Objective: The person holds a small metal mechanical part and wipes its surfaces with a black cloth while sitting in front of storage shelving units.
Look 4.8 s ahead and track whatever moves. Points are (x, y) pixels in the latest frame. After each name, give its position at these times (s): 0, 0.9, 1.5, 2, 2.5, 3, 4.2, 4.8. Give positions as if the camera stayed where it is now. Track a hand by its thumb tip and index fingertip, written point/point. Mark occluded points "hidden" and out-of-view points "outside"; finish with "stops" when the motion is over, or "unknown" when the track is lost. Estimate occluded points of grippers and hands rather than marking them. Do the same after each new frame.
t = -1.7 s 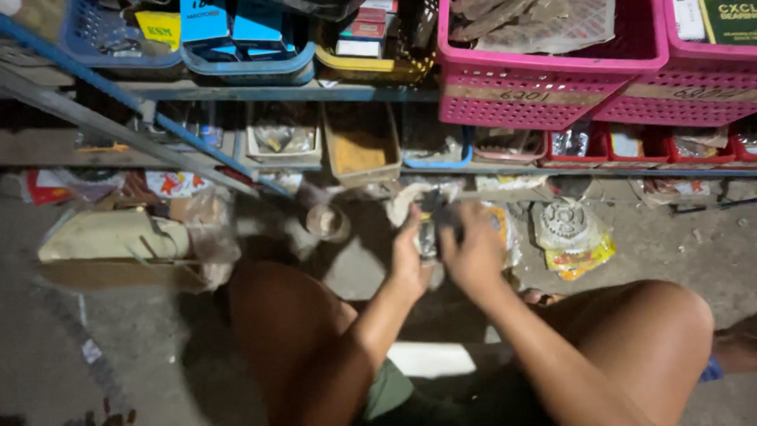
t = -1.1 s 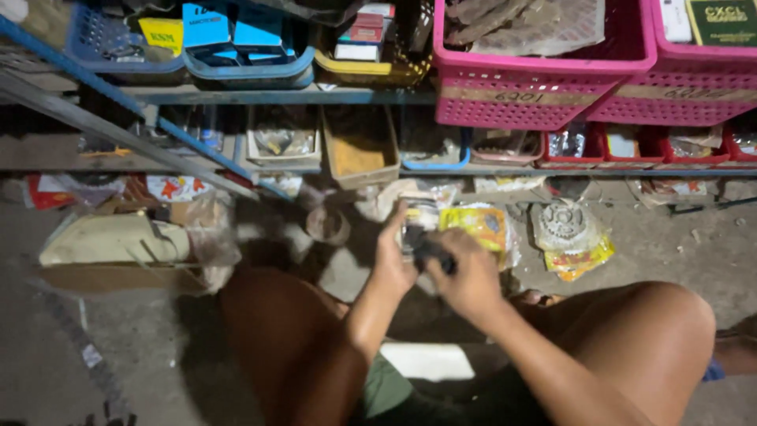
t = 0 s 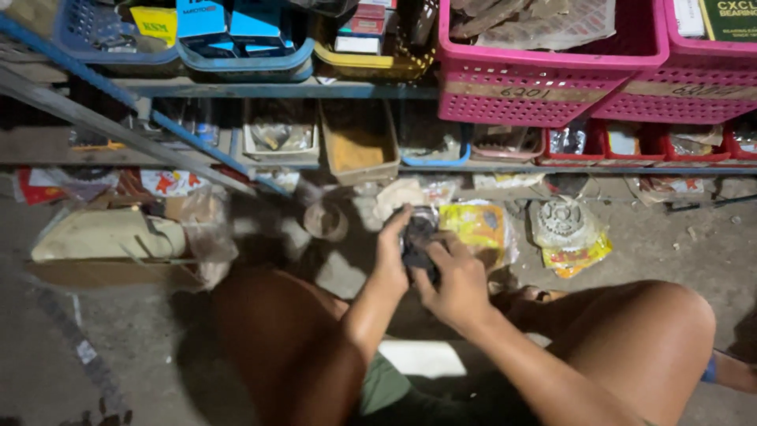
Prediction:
black cloth: (420, 251) (427, 250) (421, 249) (427, 239) (442, 235) (445, 222) (418, 250) (424, 256)
small metal part in black-and-white printed packet: (420, 225) (417, 228) (415, 231) (418, 240) (422, 250) (414, 240) (417, 226) (404, 227)
bunch of beige plastic packets: (401, 201) (408, 209) (399, 204) (409, 202) (402, 210) (385, 199) (386, 202) (372, 199)
left hand: (408, 209)/(415, 208) (410, 209)/(424, 215) (399, 200)/(414, 208) (408, 204)/(420, 208) (433, 221)/(434, 223) (414, 215)/(416, 213) (403, 214)/(412, 216) (385, 192)/(405, 192)
right hand: (416, 272)/(421, 248) (426, 259)/(422, 242) (418, 262)/(415, 242) (420, 250)/(416, 230) (435, 231)/(439, 217) (443, 218)/(445, 205) (415, 261)/(413, 242) (408, 280)/(419, 230)

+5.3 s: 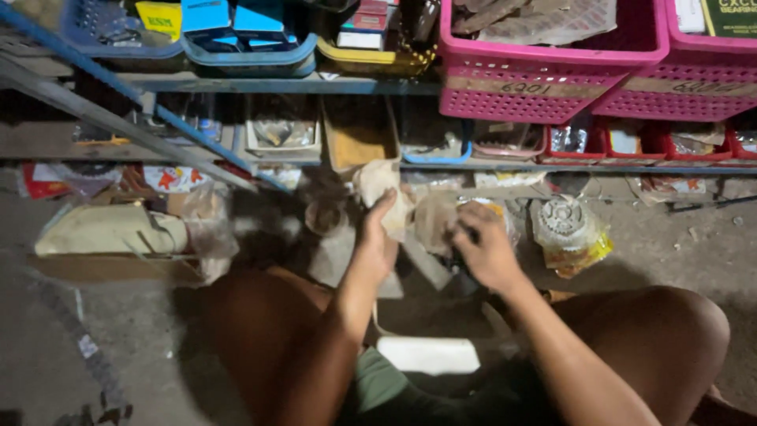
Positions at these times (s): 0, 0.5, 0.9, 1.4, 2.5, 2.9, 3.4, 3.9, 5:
black cloth: (466, 251) (472, 252) (469, 228) (437, 236) (424, 260) (430, 244) (443, 231) (454, 239) (436, 236)
bunch of beige plastic packets: (386, 199) (427, 218) (415, 213) (414, 206) (412, 211) (409, 205) (422, 202) (428, 221) (392, 211)
left hand: (391, 188)/(399, 184) (408, 193)/(430, 195) (394, 191)/(418, 189) (408, 204)/(414, 199) (396, 198)/(410, 200) (404, 204)/(424, 212) (440, 202)/(421, 206) (443, 228)/(437, 226) (380, 195)/(404, 192)
right hand: (456, 234)/(454, 225) (449, 231)/(447, 232) (458, 216)/(464, 206) (424, 238)/(430, 223) (411, 267)/(416, 254) (425, 250)/(432, 241) (435, 233)/(434, 213) (453, 227)/(447, 211) (430, 237)/(433, 226)

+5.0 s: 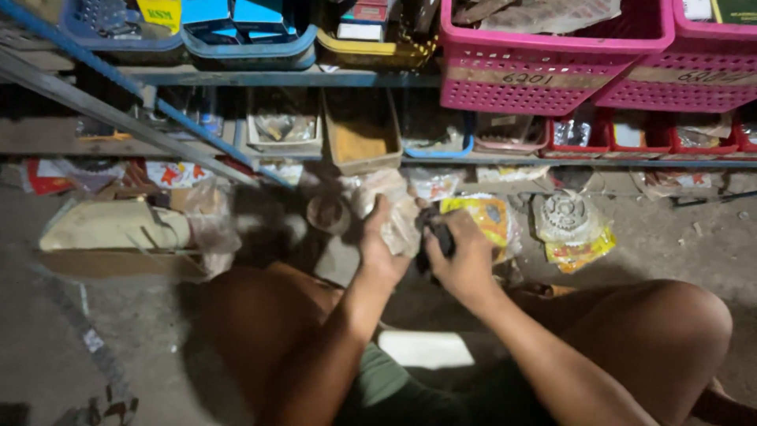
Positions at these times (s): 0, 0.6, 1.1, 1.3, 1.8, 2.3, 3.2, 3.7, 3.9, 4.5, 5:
black cloth: (434, 234) (424, 245) (439, 233) (450, 222) (435, 231) (432, 229) (439, 235) (460, 230) (458, 268) (473, 225) (461, 228)
bunch of beige plastic packets: (390, 209) (388, 207) (396, 205) (404, 209) (404, 200) (404, 203) (400, 201) (397, 199) (396, 197) (404, 200) (422, 213)
left hand: (378, 194)/(402, 191) (374, 192)/(395, 186) (386, 193)/(405, 190) (396, 195)/(413, 193) (409, 195)/(418, 189) (403, 206)/(407, 201) (419, 181)/(417, 186) (422, 195)/(402, 187) (406, 190)/(417, 184) (438, 217)/(430, 202) (448, 248)/(448, 203)
right hand: (428, 236)/(431, 225) (416, 257)/(418, 244) (428, 237)/(433, 229) (442, 225)/(447, 216) (425, 247)/(425, 235) (427, 241)/(429, 230) (418, 246)/(422, 232) (446, 236)/(450, 223) (460, 220)/(465, 227) (457, 218)/(467, 213) (453, 236)/(458, 224)

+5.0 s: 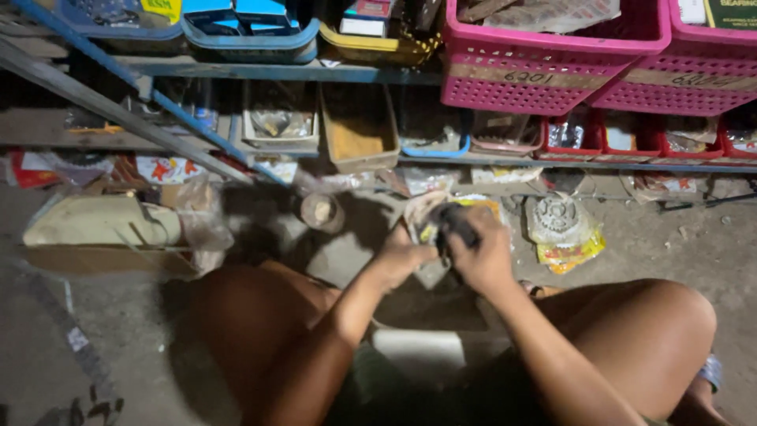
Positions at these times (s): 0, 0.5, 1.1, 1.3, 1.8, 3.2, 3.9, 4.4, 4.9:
black cloth: (457, 227) (445, 232) (451, 229) (467, 217) (446, 234) (450, 223) (431, 220) (446, 217) (422, 234)
small metal part in black-and-white printed packet: (431, 227) (425, 225) (428, 222) (436, 225) (427, 227) (423, 234) (415, 222) (410, 214) (400, 206)
bunch of beige plastic packets: (418, 212) (419, 212) (423, 208) (425, 216) hidden hidden (412, 186) (399, 185) (395, 182)
left hand: (443, 247)/(443, 202) (448, 249)/(445, 212) (451, 260)/(446, 213) (453, 262)/(447, 211) (453, 256)/(444, 194) (430, 181)/(438, 203) (399, 183)/(403, 182) (380, 190)/(401, 182) (377, 188)/(396, 183)
right hand: (448, 236)/(453, 224) (434, 247)/(430, 229) (444, 248)/(436, 227) (462, 219)/(460, 201) (438, 256)/(435, 231) (443, 245)/(442, 220) (427, 251)/(427, 230) (443, 229)/(448, 212) (420, 270)/(412, 248)

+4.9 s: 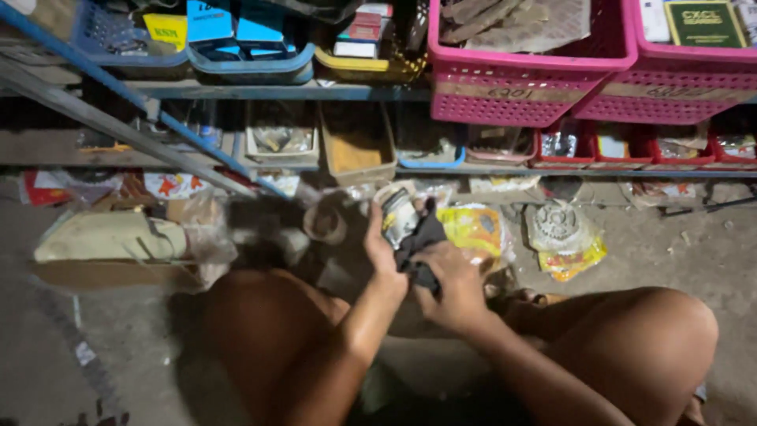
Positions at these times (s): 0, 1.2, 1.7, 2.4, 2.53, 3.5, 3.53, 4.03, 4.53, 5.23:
black cloth: (421, 246) (459, 223) (460, 241) (428, 277) (429, 275) (427, 248) (427, 245) (384, 204) (382, 205) (386, 243)
small metal part in black-and-white printed packet: (400, 219) (424, 240) (420, 232) (404, 232) (404, 228) (410, 191) (411, 182) (391, 138) (379, 124) (345, 132)
bunch of beige plastic packets: (394, 195) hidden (409, 199) (386, 201) (387, 199) (370, 207) (374, 211) (341, 203) (330, 218) (357, 216)
left hand: (376, 202)/(395, 196) (408, 211)/(427, 212) (406, 199)/(425, 201) (412, 202)/(399, 196) (415, 209)/(402, 197) (398, 228)/(388, 192) (406, 227)/(387, 192) (364, 224)/(358, 186) (341, 239)/(345, 198) (372, 239)/(356, 215)
right hand: (420, 282)/(411, 260) (447, 228)/(463, 216) (459, 254)/(454, 228) (427, 235)/(428, 233) (429, 231)/(427, 233) (426, 196)/(428, 192) (427, 192)/(429, 188) (415, 145)/(418, 145) (418, 99)/(403, 97) (391, 191)/(384, 172)

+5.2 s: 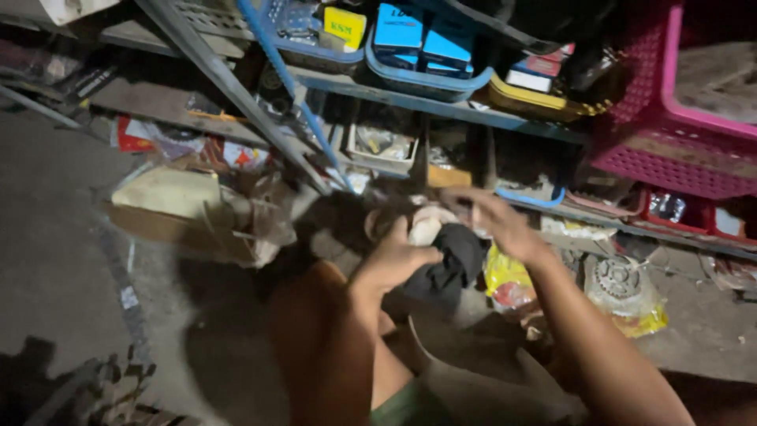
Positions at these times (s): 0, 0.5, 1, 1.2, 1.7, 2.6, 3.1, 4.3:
black cloth: (450, 260) (528, 287) (489, 267) (504, 278) (470, 286) (493, 282) (531, 263) (482, 321)
bunch of beige plastic packets: (426, 227) (461, 256) (469, 249) (482, 257) (488, 238) (475, 244) (475, 250) (473, 239)
left hand: (440, 253)/(421, 226) (470, 226)/(476, 228) (471, 223)/(475, 226) (474, 223)/(486, 231) (470, 213)/(484, 209) (448, 216)/(478, 211) (450, 225)/(477, 222) (452, 218)/(464, 211)
right hand: (466, 211)/(456, 190) (525, 263)/(535, 240) (487, 269)/(496, 255) (503, 259)/(514, 247) (472, 287)/(482, 265) (492, 284)/(505, 263) (530, 249)/(540, 243) (484, 270)/(483, 280)

